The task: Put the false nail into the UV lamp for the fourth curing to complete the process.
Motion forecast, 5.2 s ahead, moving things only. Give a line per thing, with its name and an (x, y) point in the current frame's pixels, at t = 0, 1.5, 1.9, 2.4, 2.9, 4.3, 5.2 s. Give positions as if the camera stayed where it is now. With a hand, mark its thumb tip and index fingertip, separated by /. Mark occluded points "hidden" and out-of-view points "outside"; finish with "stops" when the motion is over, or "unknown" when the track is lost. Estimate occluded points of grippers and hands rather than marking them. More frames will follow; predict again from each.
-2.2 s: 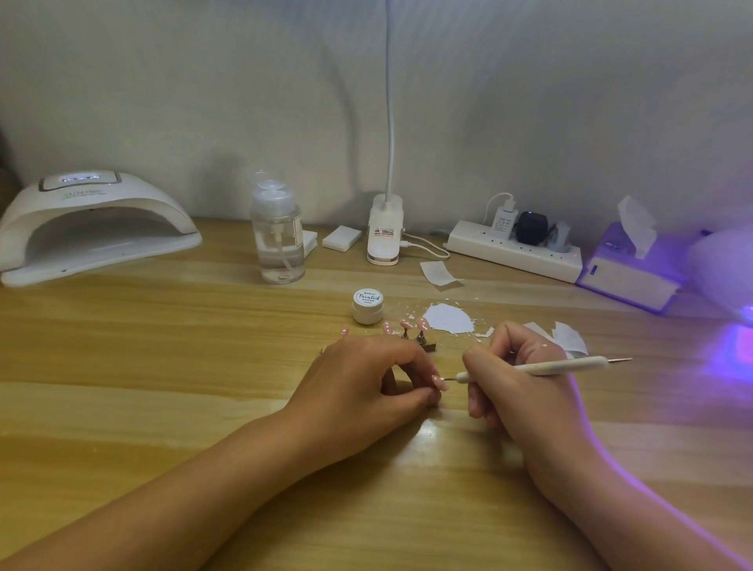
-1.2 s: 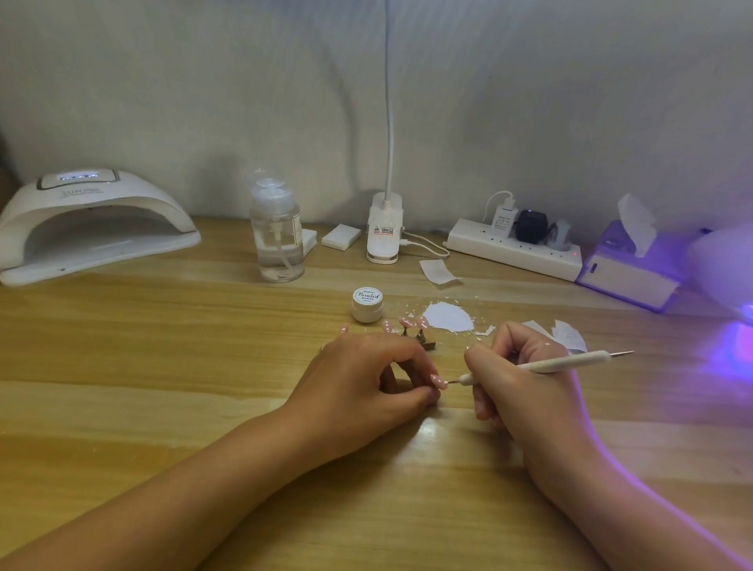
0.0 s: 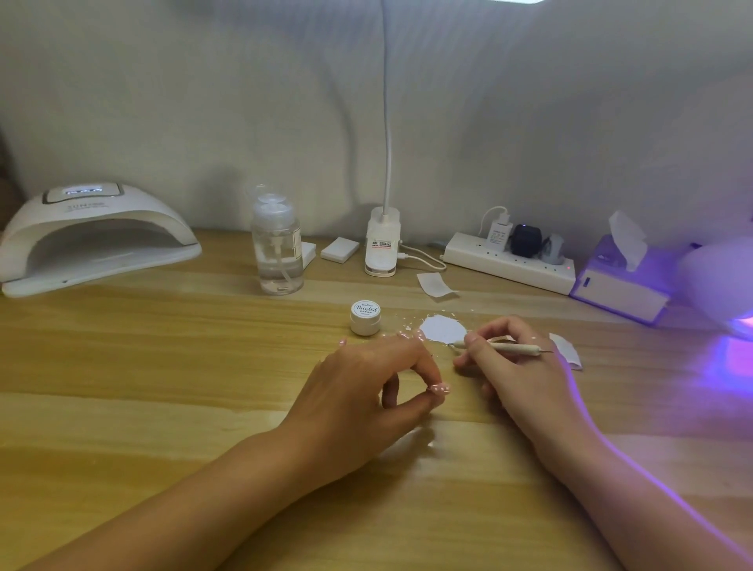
white dotting tool: (504, 347) (499, 346) (501, 346) (495, 350) (528, 347) (519, 381) (520, 381)
pink dotted false nail on a small stand: (438, 390) (364, 344) stops
pink dotted false nail on a small stand: (341, 343) (341, 343) (345, 341) (417, 351) (426, 387) stops
left hand: (446, 396)/(434, 389) (362, 365)/(360, 350) (349, 355)/(350, 347) (414, 368)/(422, 361) (418, 398)/(432, 393) (419, 402)/(424, 396) (419, 400)/(426, 395)
right hand: (469, 331)/(475, 340) (475, 330)/(477, 329) (479, 331)/(481, 331) (468, 336)/(471, 337) (488, 323)/(487, 318) (443, 363)/(471, 384) (447, 371)/(471, 385)

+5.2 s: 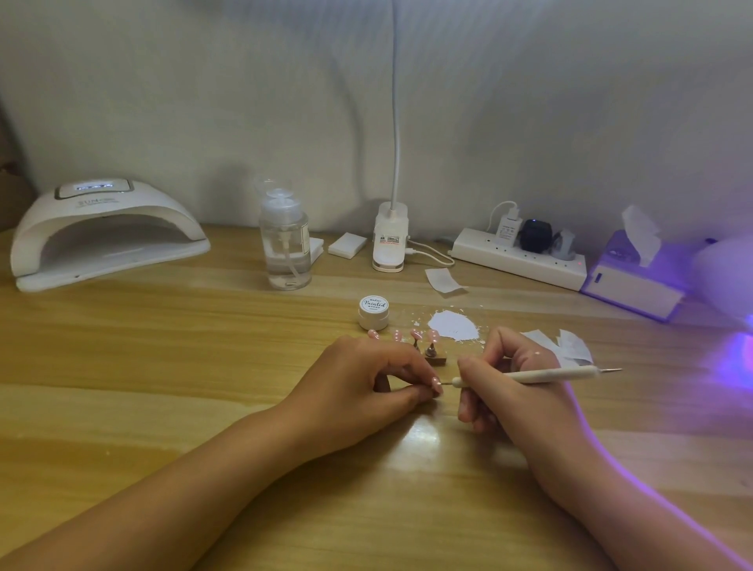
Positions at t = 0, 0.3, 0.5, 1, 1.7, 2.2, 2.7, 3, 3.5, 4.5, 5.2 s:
white dotting tool: (532, 377) (542, 373) (535, 377) (551, 372) (555, 369) (534, 345) (513, 342) (539, 335) (537, 366) (526, 366) (516, 367)
brown holder strip with false nails: (425, 357) (425, 357) (425, 357) (425, 357) (425, 357) (390, 359) (395, 353) stops
pink dotted false nail on a small stand: (373, 334) (373, 334) (373, 334) (373, 334) (373, 334) (373, 337) (381, 353) stops
pink dotted false nail on a small stand: (437, 385) (437, 385) (437, 385) (436, 386) (353, 337) (351, 336) (356, 348) stops
left hand: (428, 396)/(435, 391) (428, 396)/(436, 393) (427, 397)/(435, 392) (428, 396)/(438, 392) (354, 349)/(358, 344) (363, 363)/(363, 339) (369, 363)/(372, 342) stops
right hand: (456, 366)/(481, 380) (468, 367)/(493, 380) (463, 373)/(485, 383) (475, 357)/(502, 380) (484, 322)/(501, 361) (508, 316)/(503, 316) (487, 323)/(492, 338) (512, 306)/(515, 305) (478, 346)/(495, 362) (467, 334)/(486, 359) (456, 333)/(472, 361)

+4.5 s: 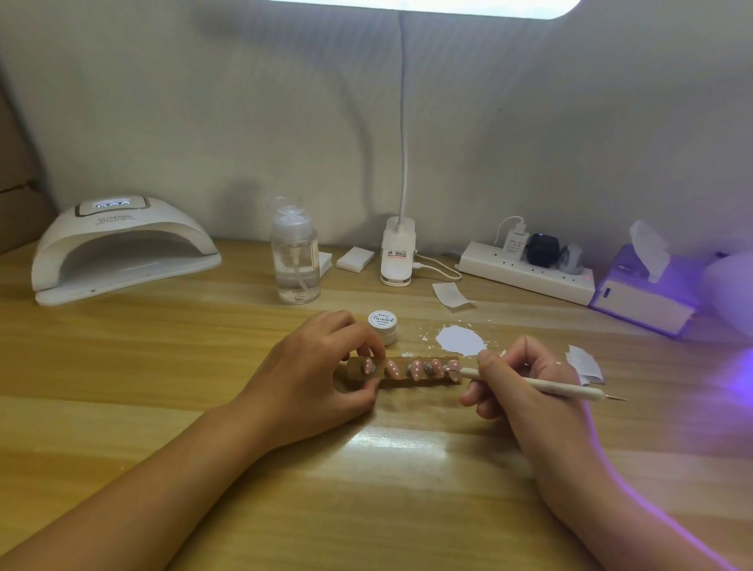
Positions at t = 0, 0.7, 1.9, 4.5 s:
white dotting tool: (535, 384) (526, 385) (563, 380) (491, 370)
brown holder strip with false nails: (405, 370) (405, 371) (403, 372) outside
left hand: (378, 383)/(383, 363) (375, 383)/(382, 362) (379, 380)/(379, 363) outside
right hand: (475, 351)/(495, 376) (465, 349)/(481, 378) (507, 337)/(523, 367) outside

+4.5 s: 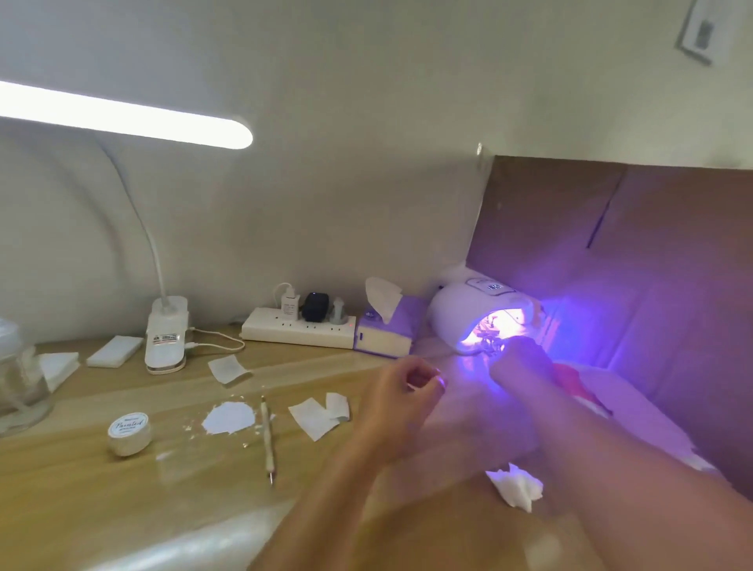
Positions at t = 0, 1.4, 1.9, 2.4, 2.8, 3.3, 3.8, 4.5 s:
brown holder strip with false nails: (488, 344) (497, 349) (493, 340) (490, 333) (491, 334) (489, 326) (489, 326) hidden
left hand: (441, 383)/(443, 390) (470, 380)/(470, 392) stops
right hand: (504, 362)/(508, 355) (486, 363)/(508, 358) unknown

